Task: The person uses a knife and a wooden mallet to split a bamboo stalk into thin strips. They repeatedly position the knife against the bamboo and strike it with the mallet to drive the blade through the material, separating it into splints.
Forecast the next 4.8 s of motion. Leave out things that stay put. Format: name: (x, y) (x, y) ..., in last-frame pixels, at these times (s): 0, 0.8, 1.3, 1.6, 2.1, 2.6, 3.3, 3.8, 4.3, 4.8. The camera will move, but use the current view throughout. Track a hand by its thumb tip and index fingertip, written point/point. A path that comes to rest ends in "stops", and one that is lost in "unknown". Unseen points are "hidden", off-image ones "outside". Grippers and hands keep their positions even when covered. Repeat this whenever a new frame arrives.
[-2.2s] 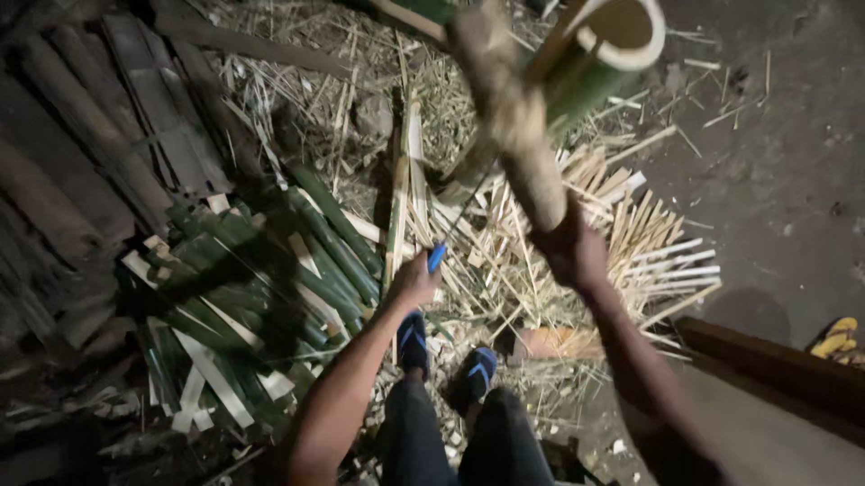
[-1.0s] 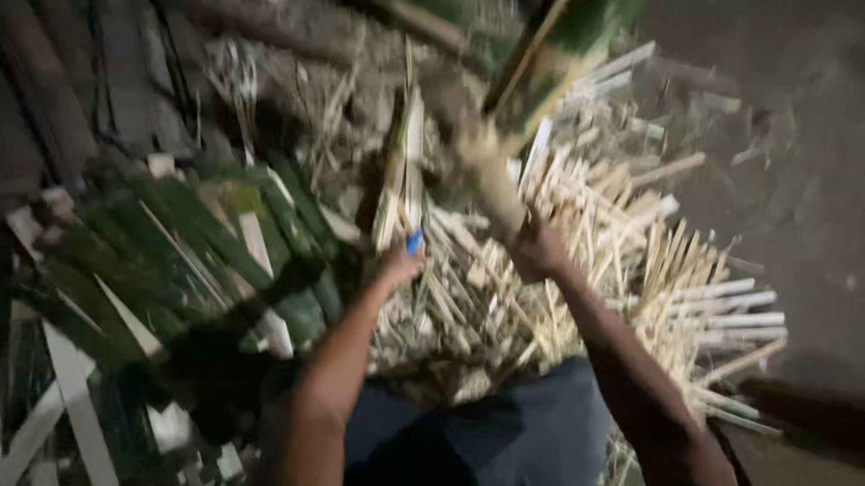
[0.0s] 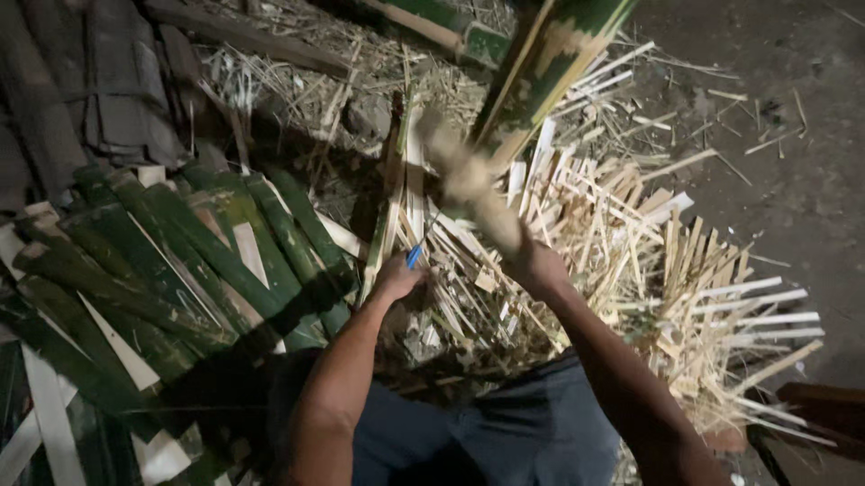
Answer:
blue-handled knife: (427, 231) (427, 251) (430, 256) (437, 252) (409, 252) (527, 94) (512, 6) (498, 42) outside outside
wooden log mallet: (469, 182) (485, 346) (485, 346) (485, 346) (485, 346) (485, 346) (550, 302) outside outside outside
hollow green bamboo stalk: (543, 74) (551, 66) (697, 169) (741, 237) (729, 167) (659, 110) outside outside outside outside
thin bamboo strip: hidden hidden (277, 131) (323, 146) stops
left hand: (418, 281)/(409, 279) (414, 294)/(410, 289) (428, 301)/(422, 296) (435, 287)/(424, 285) (420, 280)/(403, 285) (567, 171)/(551, 133) (554, 121)/(537, 132) (528, 109)/(507, 120) (567, 87)/(513, 43) (470, 110)/(449, 89)
right hand: (501, 255)/(520, 212) (536, 60)/(619, 29) (575, 207)/(647, 191) (576, 241)/(626, 226) (561, 201)/(642, 190) (508, 235)/(583, 187) (582, 373)/(604, 315) outside outside outside

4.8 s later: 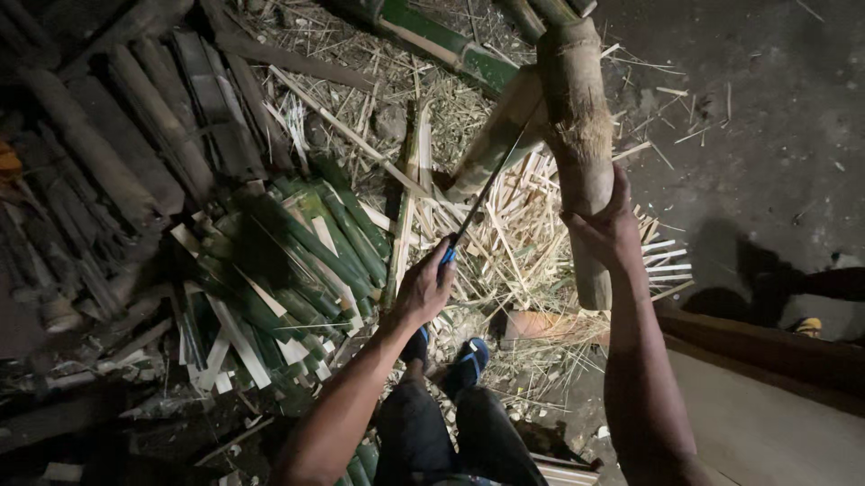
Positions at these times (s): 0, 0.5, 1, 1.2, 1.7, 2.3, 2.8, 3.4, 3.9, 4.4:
blue-handled knife: (481, 198) (472, 201) (462, 210) (457, 204) (464, 197) (464, 199) (469, 201) (439, 215) (434, 218) (425, 227)
wooden log mallet: (581, 142) (578, 145) (628, 126) (713, 110) (618, 88) (593, 93) (536, 131) (492, 182) (455, 208) (447, 215)
left hand: (451, 263)/(447, 239) (445, 259)/(440, 234) (440, 254)/(445, 228) (440, 245)/(443, 220) (442, 242)/(439, 223) (446, 237)/(437, 233) (453, 236)/(449, 227) (434, 233)/(430, 230) (428, 242)/(427, 231) (427, 238)/(425, 237)
right hand: (567, 217)/(620, 163) (565, 217)/(622, 163) (597, 205)/(672, 141) (620, 189)/(745, 137) (569, 190)/(644, 129) (565, 184)/(619, 130) (548, 197)/(577, 160) (503, 208)/(528, 180) (472, 239)/(486, 209) (462, 234)/(477, 205)

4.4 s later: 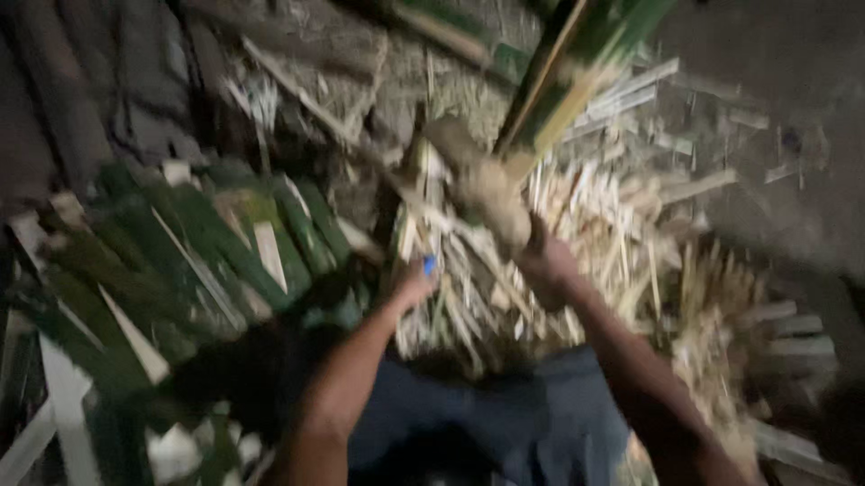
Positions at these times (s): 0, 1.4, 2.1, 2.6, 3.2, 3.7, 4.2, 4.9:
blue-handled knife: (435, 246) (433, 279) (433, 279) (433, 279) (419, 278) (421, 274) (512, 90) (628, 32)
wooden log mallet: (487, 192) (491, 245) (491, 245) (491, 245) (491, 245) (491, 245) (491, 245) (518, 258)
hollow green bamboo stalk: (561, 74) (606, 77) (681, 157) (658, 134) (624, 119) (647, 63) (620, 80) (671, 30)
thin bamboo strip: hidden (560, 75) (465, 141) (371, 169) (413, 170) stops
left hand: (435, 272)/(431, 271) (525, 150)/(507, 109) (450, 76)/(431, 55) (365, 109)/(338, 86) (413, 316)/(409, 315) (406, 311)/(400, 320) (512, 184)/(500, 146) (620, 114)/(589, 85)
right hand: (502, 250)/(530, 203) (533, 140)/(595, 112) (586, 204)/(618, 189) (585, 183)/(618, 163) (554, 177)/(618, 159) (547, 157)/(612, 131) (540, 157)/(603, 133) (528, 304)/(537, 283)

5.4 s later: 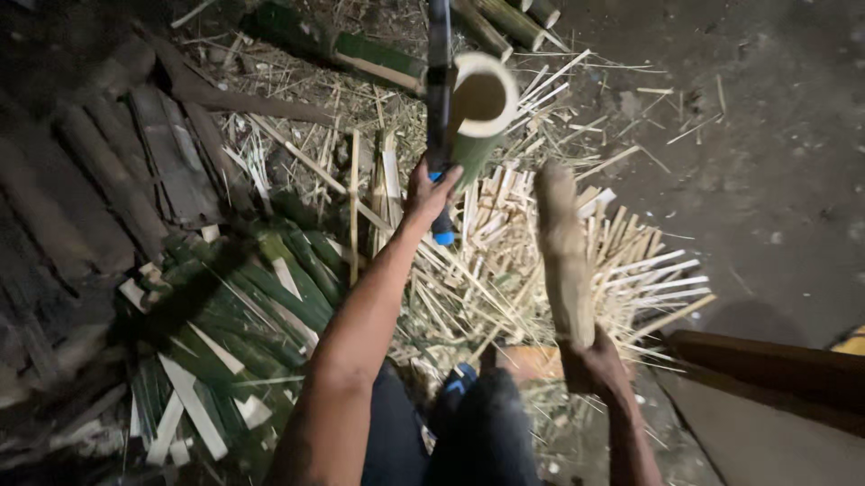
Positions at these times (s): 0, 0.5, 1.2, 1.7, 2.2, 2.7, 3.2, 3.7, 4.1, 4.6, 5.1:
blue-handled knife: (439, 115) (405, 160) (429, 220) (425, 228) (424, 232) (421, 226) (414, 224) (399, 235) (383, 262) (377, 258) (362, 247)
wooden log mallet: (565, 263) (534, 119) (481, 108) (478, 121) (481, 120) (477, 111) (477, 103) outside (401, 124) (370, 202) (373, 193)
hollow green bamboo stalk: (476, 121) (450, 136) (421, 149) stops
left hand: (461, 171)/(450, 162) (423, 214)/(406, 197) (451, 321)/(426, 274) (448, 327)/(422, 280) (440, 326)/(424, 282) (438, 323)/(417, 279) (432, 318)/(414, 274) (429, 314)/(410, 264) (407, 306)/(392, 266) (385, 285)/(378, 253) (385, 283)/(378, 252)
right hand: (560, 343)/(586, 312) (552, 266)/(600, 188) (542, 258)/(582, 171) (545, 265)/(583, 175) (542, 267)/(577, 175) (541, 263)/(577, 171) (532, 260)/(575, 173) (549, 228)/(582, 143) (510, 248)/(543, 156) (446, 250)/(462, 198) (445, 243)/(459, 203)

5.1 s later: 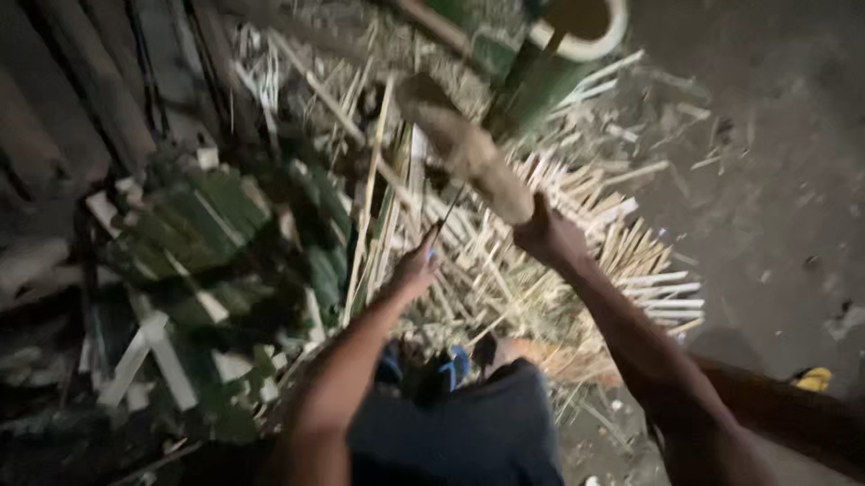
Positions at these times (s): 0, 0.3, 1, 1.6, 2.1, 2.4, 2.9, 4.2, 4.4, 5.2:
blue-handled knife: (447, 213) (443, 205) (433, 226) (429, 226) (419, 238) (423, 239) (423, 256) (436, 233) (429, 234) (494, 177)
wooden log mallet: (469, 153) (635, 87) (643, 155) (615, 161) (443, 197) (485, 241) (444, 322) stops
hollow green bamboo stalk: (541, 81) (541, 81) (541, 81) (541, 81) (541, 81) (541, 81) (494, 163) (542, 217) (543, 205) (519, 153)
thin bamboo strip: hidden hidden hidden hidden hidden hidden (476, 150) (427, 205) stops
left hand: (440, 255)/(440, 220) (441, 233)/(441, 200) (433, 231)/(428, 212) (422, 234)/(420, 219) (418, 248)/(413, 234) (420, 257)/(414, 236) (470, 156)/(460, 125) (419, 263)/(408, 235) (431, 248)/(421, 241) (502, 163)/(482, 141)
right hand: (524, 225)/(548, 184) (579, 197)/(626, 142) (560, 207)/(596, 177) (524, 224)/(555, 194) (472, 260)/(487, 227) (495, 242)/(515, 206) (482, 147)/(527, 127) (500, 215)/(517, 205) (496, 202)/(531, 195) (450, 293)/(447, 286)

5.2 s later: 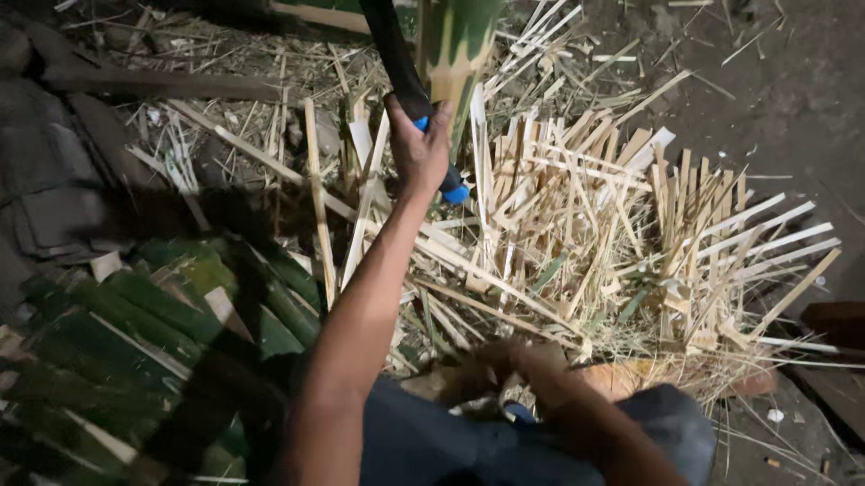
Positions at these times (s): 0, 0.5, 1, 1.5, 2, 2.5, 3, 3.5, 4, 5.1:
blue-handled knife: (400, 74) outside hidden hidden hidden hidden hidden hidden hidden (347, 199)
wooden log mallet: (470, 378) (619, 217) outside outside outside outside outside outside hidden outside
hollow green bamboo stalk: (457, 54) outside outside outside stops
left hand: (450, 108)/(411, 91) (453, 76)/(396, 38) outside (750, 283)/outside (659, 374)/(540, 8) (670, 385)/(568, 45) (675, 387)/outside (544, 329)/(425, 84) (393, 260)/(350, 238) (394, 241)/(387, 244)
right hand: (460, 340)/(456, 330) (666, 279)/(677, 215) unknown

